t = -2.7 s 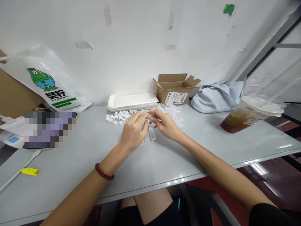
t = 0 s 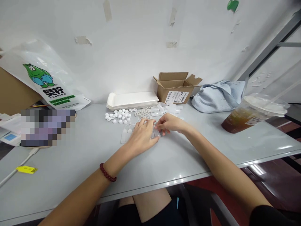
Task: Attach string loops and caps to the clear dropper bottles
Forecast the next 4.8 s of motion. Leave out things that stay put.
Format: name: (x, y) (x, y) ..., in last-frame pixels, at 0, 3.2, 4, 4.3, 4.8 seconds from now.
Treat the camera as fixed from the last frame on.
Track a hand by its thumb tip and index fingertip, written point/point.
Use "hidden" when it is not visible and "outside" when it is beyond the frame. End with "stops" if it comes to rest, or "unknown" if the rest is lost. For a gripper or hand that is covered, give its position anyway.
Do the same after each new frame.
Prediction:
row of clear dropper bottles: (132, 134) (132, 134) (140, 133) (139, 134) (135, 134)
right hand: (155, 130)/(159, 131) (154, 143)/(152, 118) (149, 142)/(148, 119) stops

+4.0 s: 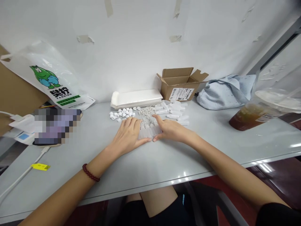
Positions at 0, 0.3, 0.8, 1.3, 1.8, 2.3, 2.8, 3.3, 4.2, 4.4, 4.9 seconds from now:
white string loop: hidden hidden hidden hidden hidden hidden hidden hidden hidden (143, 105) (143, 112)
left hand: (151, 139)/(143, 123) (146, 144)/(140, 125) (139, 142)/(131, 127) (142, 142)/(133, 128) (144, 139)/(135, 127) (143, 139)/(134, 128) (134, 129)/(133, 131) (142, 113)/(142, 118) (141, 108)/(141, 111) (142, 105)/(143, 109) (141, 112)/(144, 114)
right hand: (154, 140)/(152, 117) (153, 140)/(153, 116) (153, 140)/(153, 116) (149, 139)/(152, 116) (150, 139)/(152, 116) (155, 140)/(153, 116) (154, 139)/(153, 116) (155, 139)/(153, 117) (156, 139)/(153, 117) (157, 140)/(154, 115) (180, 120)/(181, 116)

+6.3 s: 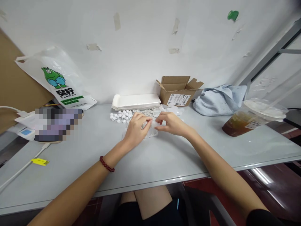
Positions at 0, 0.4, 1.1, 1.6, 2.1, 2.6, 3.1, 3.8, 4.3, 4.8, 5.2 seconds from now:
clear dropper bottle: (155, 124) (154, 121) (154, 122) (153, 124) (153, 120) (155, 118) (156, 119) (159, 127) (159, 130) stops
white string loop: (152, 120) (152, 118) (152, 121) (151, 123) (149, 119) (153, 109) (154, 111) (157, 119) hidden hidden hidden
left hand: (151, 121)/(154, 121) (153, 121)/(154, 119) (153, 121)/(151, 128) (153, 123)/(149, 133) (144, 110)/(150, 126) (155, 124)/(156, 113) (156, 126)/(157, 112) (160, 132)/(158, 123) (161, 135)/(159, 127) (160, 136)/(158, 127) (160, 136)/(159, 122)
right hand: (157, 128)/(157, 126) (156, 125)/(159, 126) (156, 124)/(152, 124) (154, 126)/(149, 126) (152, 122)/(148, 117) (153, 115)/(152, 113) (155, 116)/(155, 115) (163, 124)/(162, 124) (163, 128)/(161, 129) stops

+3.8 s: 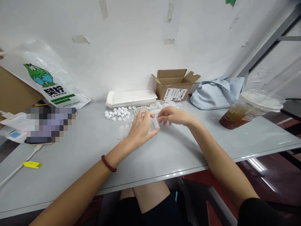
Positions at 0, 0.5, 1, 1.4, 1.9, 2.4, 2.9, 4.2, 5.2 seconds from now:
white string loop: hidden hidden hidden hidden hidden hidden hidden (146, 111) (139, 95)
left hand: (156, 128)/(154, 119) (158, 130)/(156, 123) (157, 131)/(155, 123) (156, 132)/(155, 118) (156, 133)/(155, 117) (157, 133)/(157, 116) (134, 117)/(131, 114) (144, 113)/(144, 117) (138, 94)/(139, 95)
right hand: (160, 119)/(158, 120) (160, 123)/(157, 125) (159, 123)/(157, 124) (159, 123)/(156, 123) (158, 125)/(156, 122) (159, 117)/(158, 116) (155, 117)/(156, 117) (163, 112)/(157, 111) (154, 107)/(153, 104)

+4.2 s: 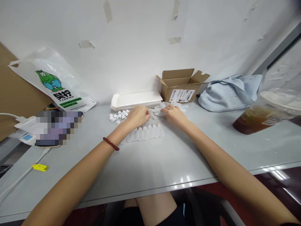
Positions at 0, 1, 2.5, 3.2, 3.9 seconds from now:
clear dropper bottle: (162, 112) (158, 108) (154, 114) (160, 117) (159, 118)
white string loop: (150, 114) (142, 97) (153, 108) (162, 109) (161, 111)
left hand: (148, 116)/(148, 121) (142, 97)/(143, 98) (149, 115)/(157, 110) (162, 124)/(164, 111) (162, 123)/(164, 113)
right hand: (168, 115)/(162, 114) (159, 111)/(158, 107) (155, 118)/(151, 107) (159, 120)/(161, 113) (158, 119)/(161, 114)

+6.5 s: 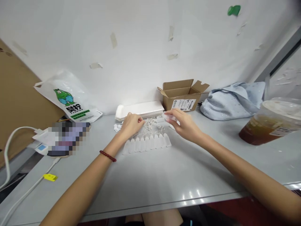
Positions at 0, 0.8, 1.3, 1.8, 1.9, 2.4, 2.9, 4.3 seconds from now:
clear dropper bottle: (167, 117) (165, 117) (163, 125) (158, 132) (158, 132) (157, 130) (159, 126) (171, 138)
white string loop: (143, 121) (143, 105) (152, 124) (154, 129) (154, 130) (153, 130) (158, 118) (171, 130)
left hand: (144, 121)/(143, 126) (144, 102)/(145, 102) (150, 126)/(153, 126) (154, 128)/(156, 131) (155, 128)/(157, 132) (156, 129)/(156, 133) (157, 129)/(159, 126) (174, 143)/(173, 133)
right hand: (170, 120)/(165, 117) (169, 121)/(165, 117) (162, 129)/(158, 122) (159, 132)/(155, 129) (159, 132)/(155, 129) (158, 132)/(155, 125) (163, 123)/(162, 123) (175, 135)/(175, 138)

